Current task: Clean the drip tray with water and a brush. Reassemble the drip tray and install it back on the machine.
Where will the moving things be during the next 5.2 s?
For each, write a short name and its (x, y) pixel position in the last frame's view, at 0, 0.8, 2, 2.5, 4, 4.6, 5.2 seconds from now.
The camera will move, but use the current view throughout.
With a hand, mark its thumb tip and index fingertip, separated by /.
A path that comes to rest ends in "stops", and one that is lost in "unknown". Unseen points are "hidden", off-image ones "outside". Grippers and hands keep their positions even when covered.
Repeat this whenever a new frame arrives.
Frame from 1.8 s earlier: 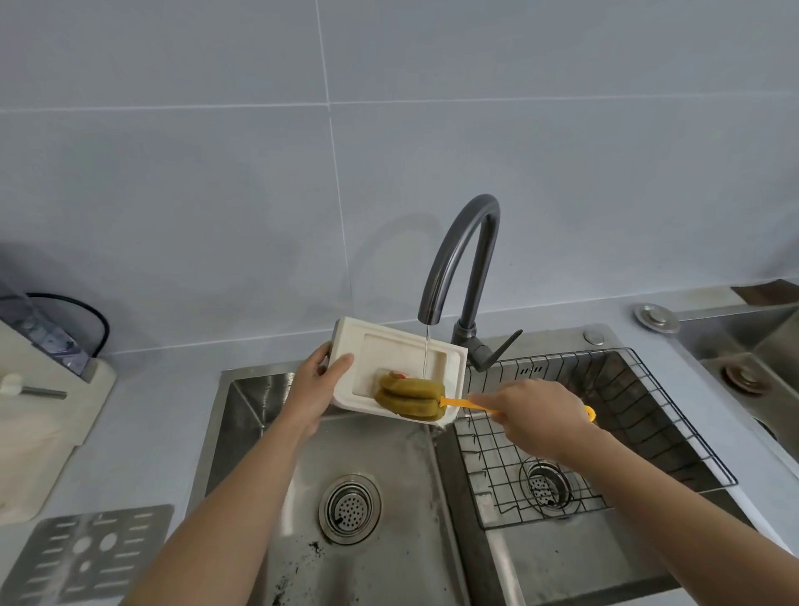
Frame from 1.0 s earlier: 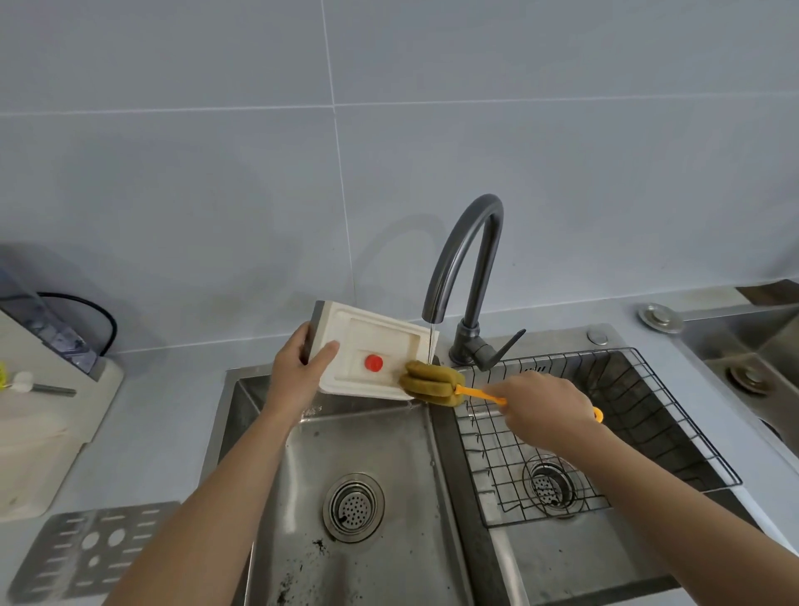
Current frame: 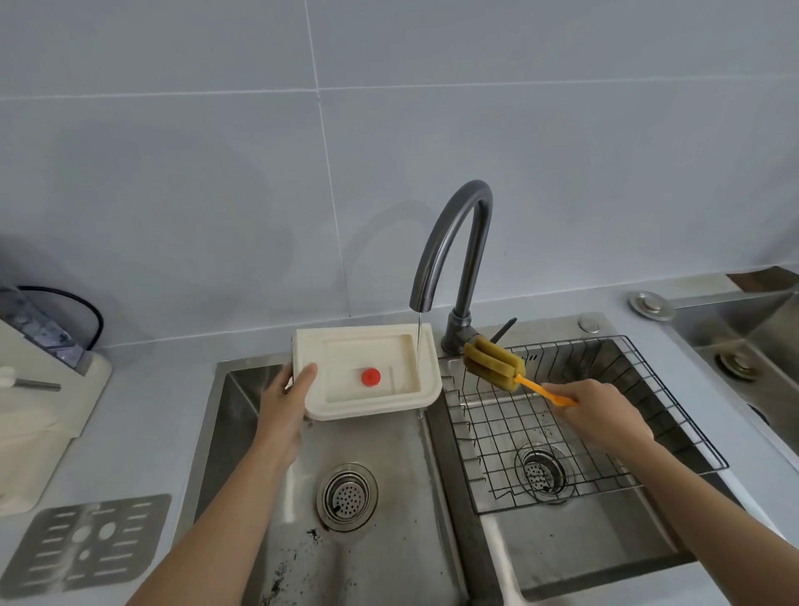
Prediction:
cream drip tray with red float: (367, 370) (386, 375) (383, 365) (382, 367) (362, 392) (350, 428) (356, 451)
yellow sponge brush with orange handle: (527, 382) (517, 413) (483, 437) stops
left hand: (314, 366)/(312, 355) (332, 372)/(333, 366) (331, 367)/(327, 351) (327, 368)/(328, 363) (303, 374)/(310, 370) (320, 461)/(289, 396) (311, 421)/(304, 450)
right hand: (555, 399)/(533, 384) (531, 441)/(522, 425) (481, 406)/(503, 376) (478, 356)/(509, 321) (408, 444)/(410, 387) (394, 442)/(396, 423) (389, 418)/(408, 456)

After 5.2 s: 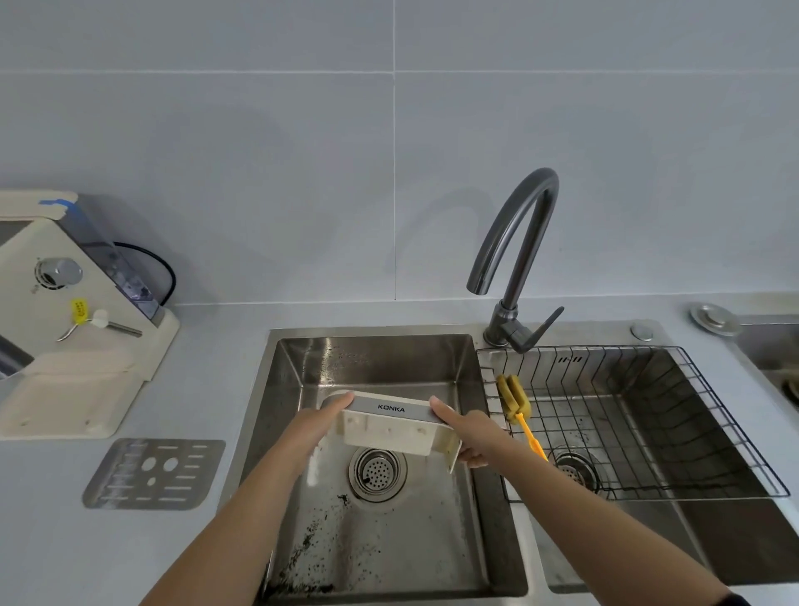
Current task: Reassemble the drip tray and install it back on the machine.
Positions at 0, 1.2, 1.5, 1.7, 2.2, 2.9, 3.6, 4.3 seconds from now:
cream drip tray with red float: (396, 425) (398, 424) (397, 412) (400, 414) (387, 371) (353, 385) (173, 454) (135, 558)
left hand: (358, 390)/(346, 418) (371, 377)/(356, 411) (362, 364)/(351, 401) (364, 377)/(347, 402) (351, 372)/(336, 374) (298, 409)/(275, 362) (35, 483)/(62, 438) outside/(22, 563)
right hand: (430, 398)/(444, 437) (441, 387)/(455, 415) (442, 376)/(452, 408) (440, 380)/(453, 415) (449, 344)/(447, 366) (423, 374)/(408, 377) (218, 457)/(213, 465) (166, 581)/(161, 596)

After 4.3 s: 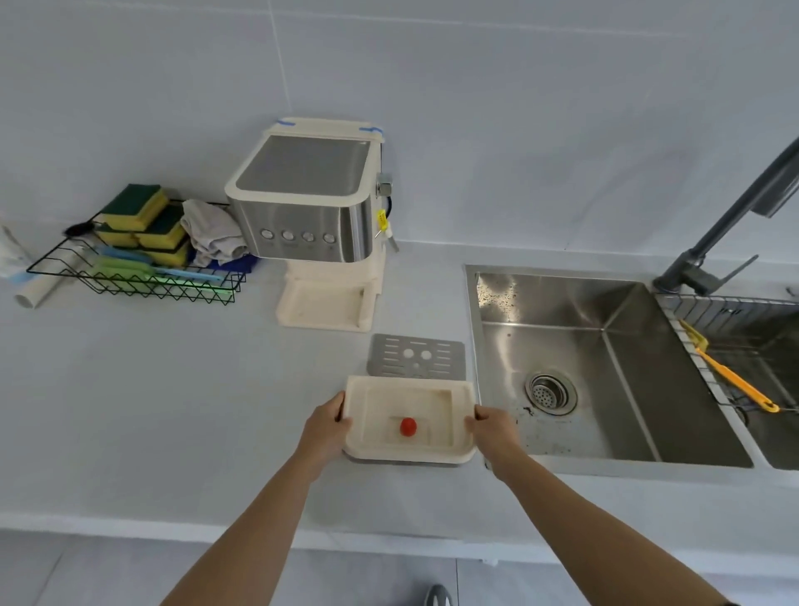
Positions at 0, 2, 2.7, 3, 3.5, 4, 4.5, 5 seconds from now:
cream drip tray with red float: (408, 420) (408, 436) (408, 436) (408, 436) (408, 436) (408, 436) (410, 432) (410, 429)
slotted metal drip grate: (417, 357) (415, 360) (410, 375) (409, 411) (406, 421) stops
left hand: (344, 423)/(360, 402) (369, 361)/(370, 361) (361, 376)/(355, 370) (358, 399)/(351, 403) (358, 405)/(347, 410) (361, 410)/(344, 409) (374, 421)/(343, 390) (389, 461)/(365, 390)
right hand: (473, 425)/(468, 436) (462, 359)/(464, 352) (454, 370)/(470, 372) (451, 400)/(469, 406) (448, 414)/(466, 421) (451, 416)/(473, 423) (437, 418)/(465, 381) (432, 469)/(463, 388)

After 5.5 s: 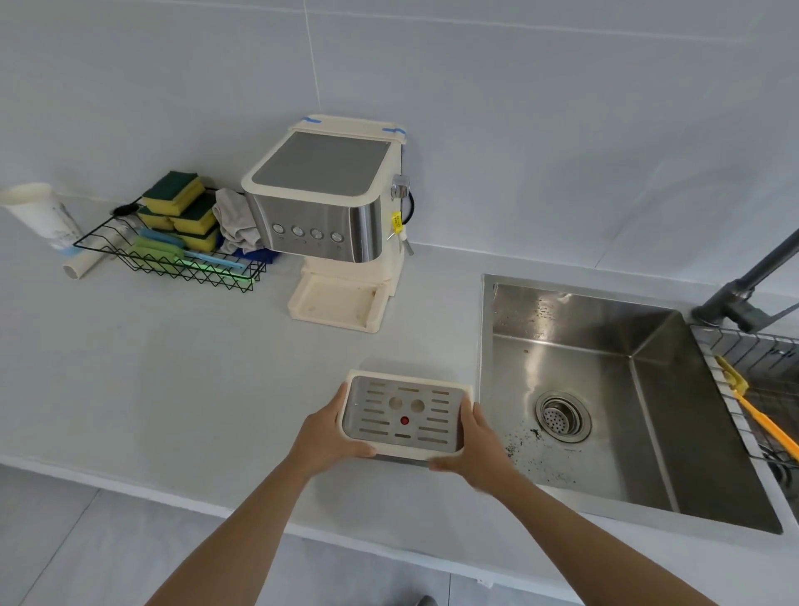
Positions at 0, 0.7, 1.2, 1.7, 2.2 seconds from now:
cream drip tray with red float: (404, 421) (358, 341) (333, 324) (342, 324) (345, 321)
slotted metal drip grate: (404, 414) (354, 330) (323, 311) (333, 311) (337, 307)
left hand: (378, 449)/(351, 378) (329, 358)/(311, 304) (297, 335)/(288, 286) (308, 334)/(299, 287) (313, 325)/(307, 286)
right hand: (424, 460)/(455, 388) (374, 367)/(392, 312) (333, 342)/(360, 295) (344, 341)/(366, 302) (350, 335)/(372, 310)

